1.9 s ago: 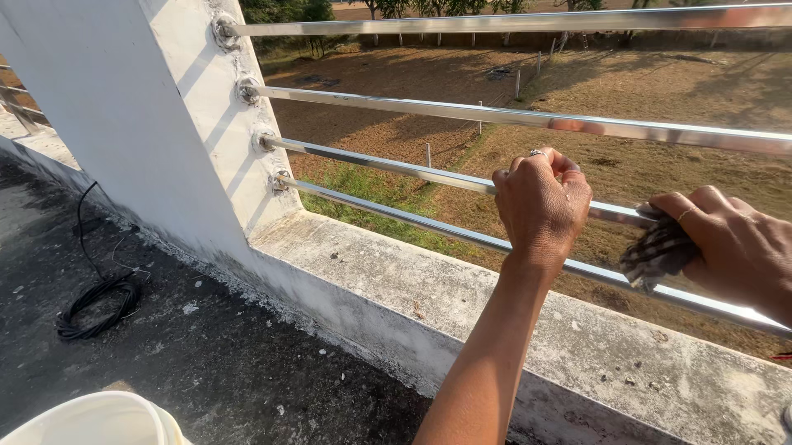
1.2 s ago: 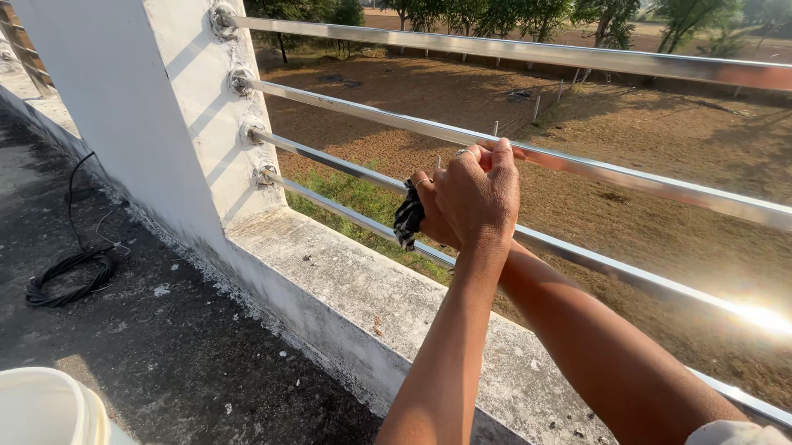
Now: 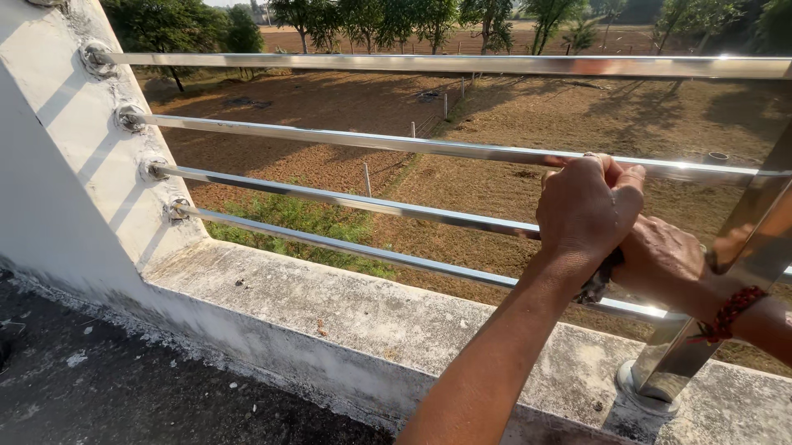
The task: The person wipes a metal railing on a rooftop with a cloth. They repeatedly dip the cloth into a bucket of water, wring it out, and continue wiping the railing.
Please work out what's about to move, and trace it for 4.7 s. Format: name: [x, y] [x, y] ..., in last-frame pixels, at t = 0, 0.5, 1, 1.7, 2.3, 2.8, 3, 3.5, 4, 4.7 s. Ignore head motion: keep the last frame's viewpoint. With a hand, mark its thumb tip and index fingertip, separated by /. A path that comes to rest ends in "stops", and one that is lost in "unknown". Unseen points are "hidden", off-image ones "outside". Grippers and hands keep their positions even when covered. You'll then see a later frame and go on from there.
black and white checkered cloth: [600, 277] [361, 203] [521, 169] [301, 168] [412, 192] [600, 190] [597, 129] [511, 169] [397, 153] [409, 150]
left hand: [640, 175]/[625, 195] [476, 95]/[469, 122] [496, 35]/[490, 68] [386, 52]/[385, 78] [491, 55]/[486, 79] [549, 35]/[542, 68] outside/[512, 36] [520, 33]/[505, 64] [413, 6]/[405, 26] [491, 33]/[465, 25]
right hand: [580, 254]/[590, 248] [373, 197]/[364, 174] [522, 154]/[519, 107] [307, 114]/[325, 118] [458, 168]/[460, 157] [613, 179]/[564, 125] [606, 119]/[596, 25] [509, 118]/[502, 79] [376, 85]/[381, 64] [443, 106]/[436, 58]

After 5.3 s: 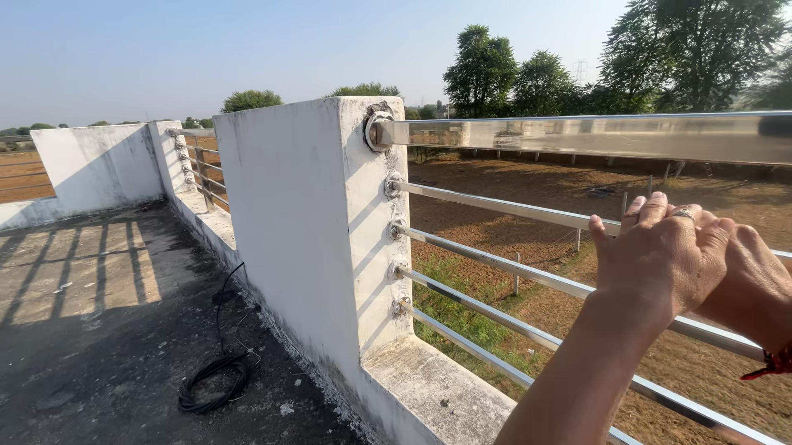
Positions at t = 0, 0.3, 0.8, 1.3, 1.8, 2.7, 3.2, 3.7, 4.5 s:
black and white checkered cloth: [487, 267] [465, 265] [431, 261] [436, 214] [442, 163] outside outside outside outside
left hand: [721, 219]/[693, 204] [529, 186]/[524, 184] [452, 166]/[452, 171] [458, 177]/[450, 170] [466, 192]/[456, 162] outside outside outside [125, 437]/[99, 444]
right hand: [620, 275]/[637, 248] [496, 234]/[503, 214] [431, 201]/[440, 187] [434, 201]/[439, 183] [446, 209]/[455, 187] outside outside outside [169, 421]/[172, 406]

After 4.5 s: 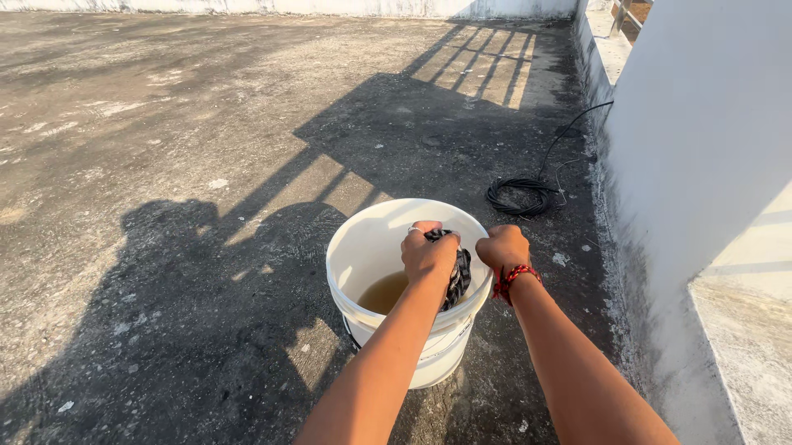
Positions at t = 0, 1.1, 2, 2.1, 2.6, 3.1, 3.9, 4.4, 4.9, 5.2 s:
black and white checkered cloth: [455, 269] [481, 258] [500, 293] [502, 291] [538, 271] [519, 235] [443, 183] [419, 175] [433, 172] [440, 181]
white plastic bucket: [407, 292] [405, 299] [407, 331] [408, 326] [412, 322] [367, 278] [315, 198] [320, 197] [341, 205] [361, 215]
left hand: [456, 237]/[440, 228] [390, 276]/[360, 220] [382, 283]/[375, 273] [381, 278]/[377, 271] [385, 254]/[382, 247] [357, 216]/[363, 216] [310, 187]/[312, 170] [309, 213]/[306, 191] [321, 213]/[312, 201] [332, 220]/[316, 209]
right hand: [481, 246]/[487, 236] [487, 259]/[491, 213] [508, 287]/[525, 283] [508, 285]/[528, 283] [553, 262]/[574, 263] [531, 226]/[552, 230] [445, 171]/[467, 168] [417, 161]/[439, 153] [437, 164]/[450, 154] [444, 177]/[453, 174]

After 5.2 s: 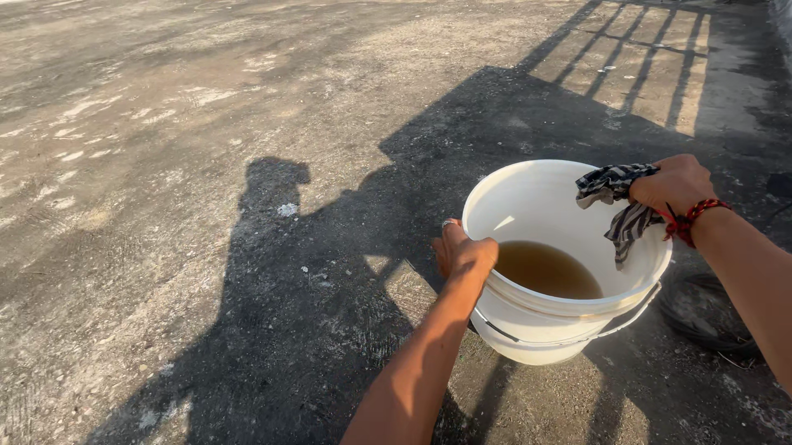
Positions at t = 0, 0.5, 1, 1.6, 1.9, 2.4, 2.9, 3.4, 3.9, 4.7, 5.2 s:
black and white checkered cloth: [621, 200] [598, 212] [592, 242] [588, 250] [591, 209] [557, 161] [502, 136] [498, 120] [539, 97] [565, 126] [560, 127]
white plastic bucket: [559, 262] [549, 270] [542, 288] [533, 277] [532, 238] [504, 185] [461, 165] [465, 143] [512, 120] [539, 147] [534, 137]
left hand: [485, 246]/[460, 226] [484, 256]/[446, 232] [469, 270]/[444, 244] [458, 235]/[459, 207] [461, 186]/[466, 166] [448, 146]/[453, 127] [409, 145]/[407, 126] [420, 134]/[415, 114] [472, 117]/[467, 96] [506, 124]/[503, 100] [505, 132]/[499, 121]
right hand: [630, 196]/[642, 192] [615, 210]/[627, 212] [606, 242]/[614, 228] [599, 249]/[613, 225] [605, 200]/[618, 184] [579, 150]/[577, 122] [519, 127]/[508, 96] [514, 116]/[501, 87] [552, 90]/[541, 69] [582, 117]/[572, 93] [571, 123]/[571, 93]

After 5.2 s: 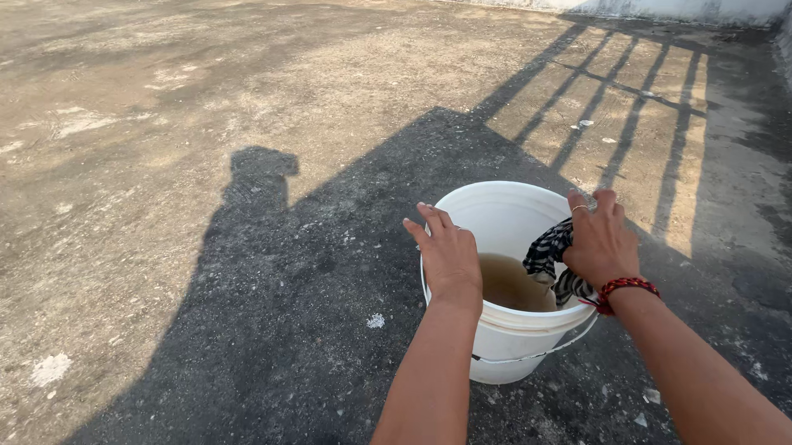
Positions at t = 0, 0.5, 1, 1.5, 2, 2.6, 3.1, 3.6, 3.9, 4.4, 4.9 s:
black and white checkered cloth: [554, 258] [550, 264] [553, 264] [577, 278] [593, 245] [621, 182] [657, 157] [705, 130] [705, 145] [697, 167] [687, 154]
white plastic bucket: [507, 282] [504, 288] [503, 284] [521, 290] [531, 256] [564, 193] [606, 175] [656, 147] [664, 157] [658, 179] [654, 175]
left hand: [455, 274]/[444, 250] [453, 281]/[427, 224] [458, 269]/[418, 209] [465, 246]/[450, 209] [476, 201]/[468, 193] [509, 154]/[505, 141] [555, 147]/[551, 131] [612, 124]/[601, 107] [617, 139]/[606, 120] [618, 158]/[599, 135] [610, 159]/[593, 131]
right hand: [576, 256]/[575, 200] [564, 262]/[594, 215] [571, 263]/[593, 223] [593, 271]/[607, 234] [614, 238]/[633, 210] [643, 174]/[657, 152] [679, 149]/[685, 130] [729, 119]/[737, 102] [726, 138]/[736, 119] [712, 160]/[721, 144] [702, 150]/[708, 130]

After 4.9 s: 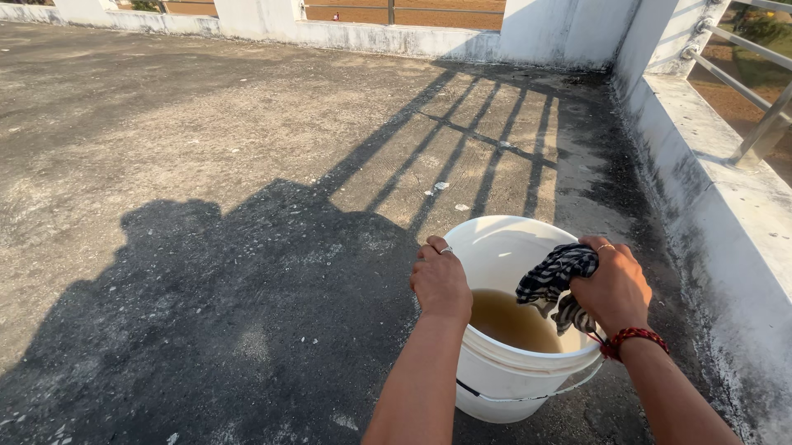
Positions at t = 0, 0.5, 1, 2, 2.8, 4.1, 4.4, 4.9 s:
black and white checkered cloth: [558, 282] [556, 277] [561, 303] [598, 242] [634, 211] [606, 218] [605, 214] [600, 218]
white plastic bucket: [517, 319] [508, 308] [503, 315] [532, 240] [587, 212] stops
left hand: [455, 289]/[427, 244] [449, 287]/[431, 258] [448, 275]/[432, 255] [476, 201]/[479, 191] [540, 193]/[532, 183] [579, 224]/[573, 221] [602, 227]/[590, 201] [592, 201]/[584, 197]
right hand: [577, 279]/[582, 243] [573, 277]/[595, 236] [588, 311]/[611, 264] [629, 236]/[623, 210] [655, 203]/[651, 183] [616, 213]/[618, 198] [603, 210]/[612, 205] [607, 212]/[613, 192]

